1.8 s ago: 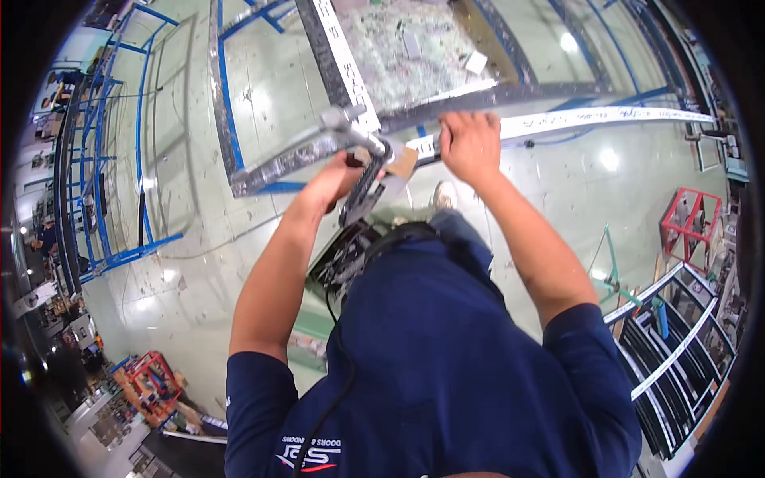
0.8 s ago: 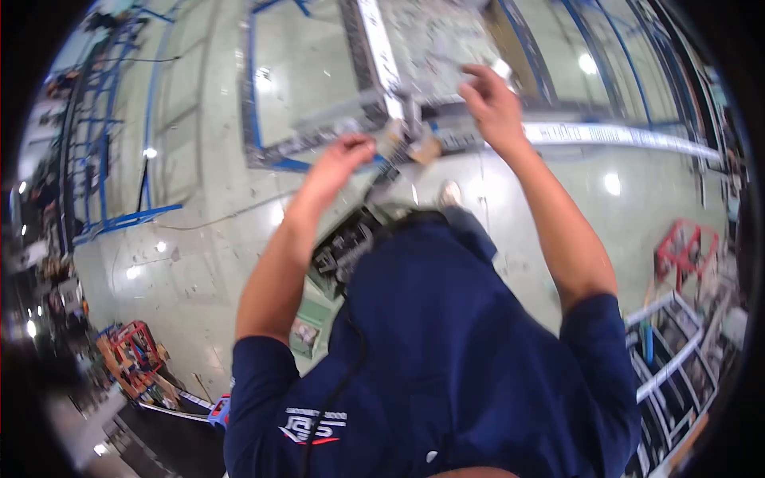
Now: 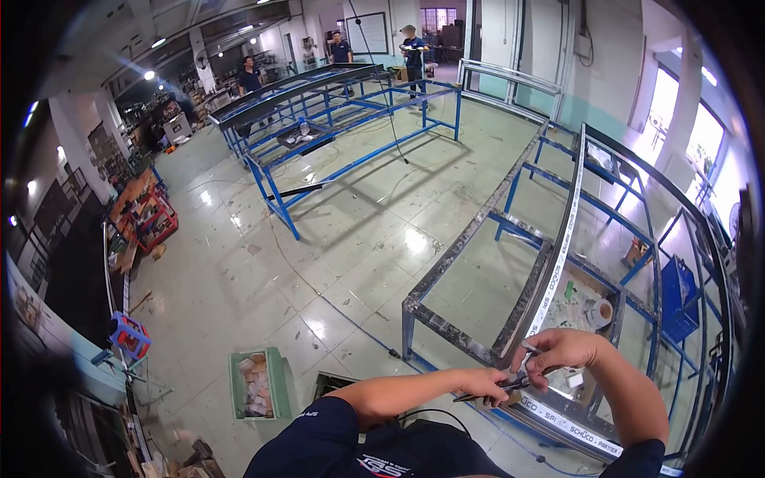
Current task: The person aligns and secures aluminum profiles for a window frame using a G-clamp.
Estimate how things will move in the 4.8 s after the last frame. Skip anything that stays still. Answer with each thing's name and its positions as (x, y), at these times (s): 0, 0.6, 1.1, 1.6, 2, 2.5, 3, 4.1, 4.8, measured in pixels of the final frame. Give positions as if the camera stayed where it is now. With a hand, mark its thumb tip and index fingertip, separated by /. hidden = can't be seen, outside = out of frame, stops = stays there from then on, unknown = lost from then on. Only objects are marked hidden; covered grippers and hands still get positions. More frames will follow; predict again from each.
left hand: (506, 398)/(507, 395) (501, 401)/(509, 391) (489, 397)/(500, 384) (487, 375)/(495, 362) (488, 370)/(492, 359) (504, 385)/(493, 378) unknown
right hand: (528, 368)/(514, 369) (545, 373)/(534, 358) (544, 382)/(539, 369) (537, 382)/(536, 374) (532, 376)/(524, 373) (540, 352)/(546, 343) unknown

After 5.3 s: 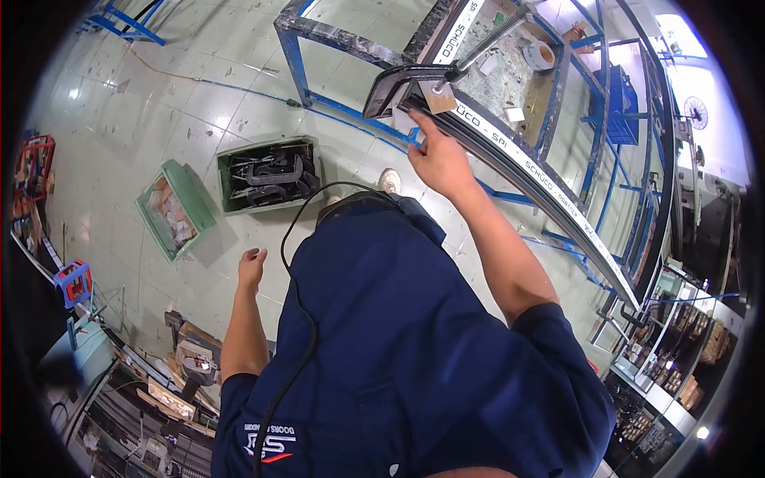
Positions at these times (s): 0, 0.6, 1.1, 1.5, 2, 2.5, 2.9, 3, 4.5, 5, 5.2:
black G-clamp with silver screw: (433, 73) (433, 73) (433, 73) (433, 73) (408, 79) (416, 79) (434, 69) (440, 67) hidden (437, 74) (437, 74)
left hand: (265, 250)/(257, 249) (264, 241)/(258, 240) (280, 190)/(271, 180) (421, 87)/(425, 41) (412, 93)/(413, 86) (423, 92)/(424, 85) (444, 86)/(448, 61) (447, 84)/(455, 61) unknown
right hand: (413, 151)/(409, 116) (410, 143)/(404, 124) (500, 154)/(500, 152) (524, 138)/(525, 136) (511, 143)/(514, 135) (509, 142)/(511, 136) (528, 108)/(534, 94) (539, 92)/(549, 75) unknown

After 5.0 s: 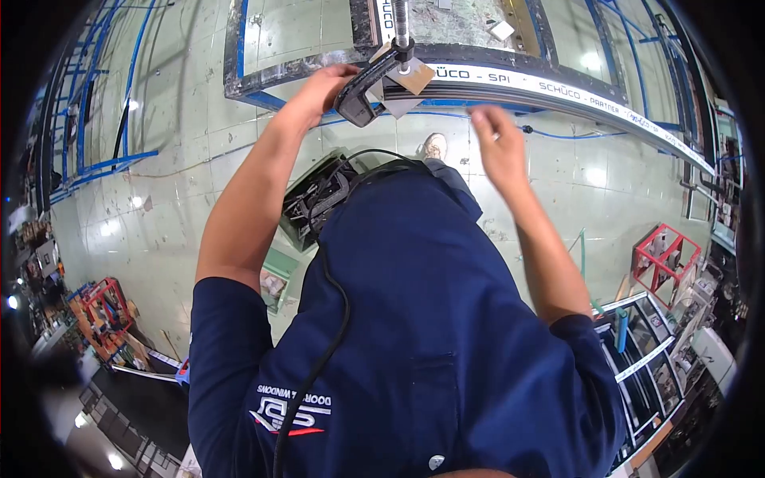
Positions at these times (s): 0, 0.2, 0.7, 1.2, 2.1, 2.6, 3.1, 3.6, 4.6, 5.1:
left hand: (366, 72)/(365, 74) (391, 83)/(384, 85) (384, 77)/(380, 80) (388, 81)/(380, 84) (379, 89)/(373, 90) (392, 81)/(384, 85) (392, 81)/(385, 76) (395, 83)/(389, 77) (356, 81)/(355, 87) (340, 325)/(337, 324)
right hand: (472, 115)/(472, 112) (464, 152)/(464, 147) (470, 162)/(470, 158) (474, 159)/(474, 155) (477, 162)/(477, 158) (487, 168)/(487, 165) (476, 75)/(479, 65) outside (453, 41)/(461, 42) (401, 136)/(388, 91)

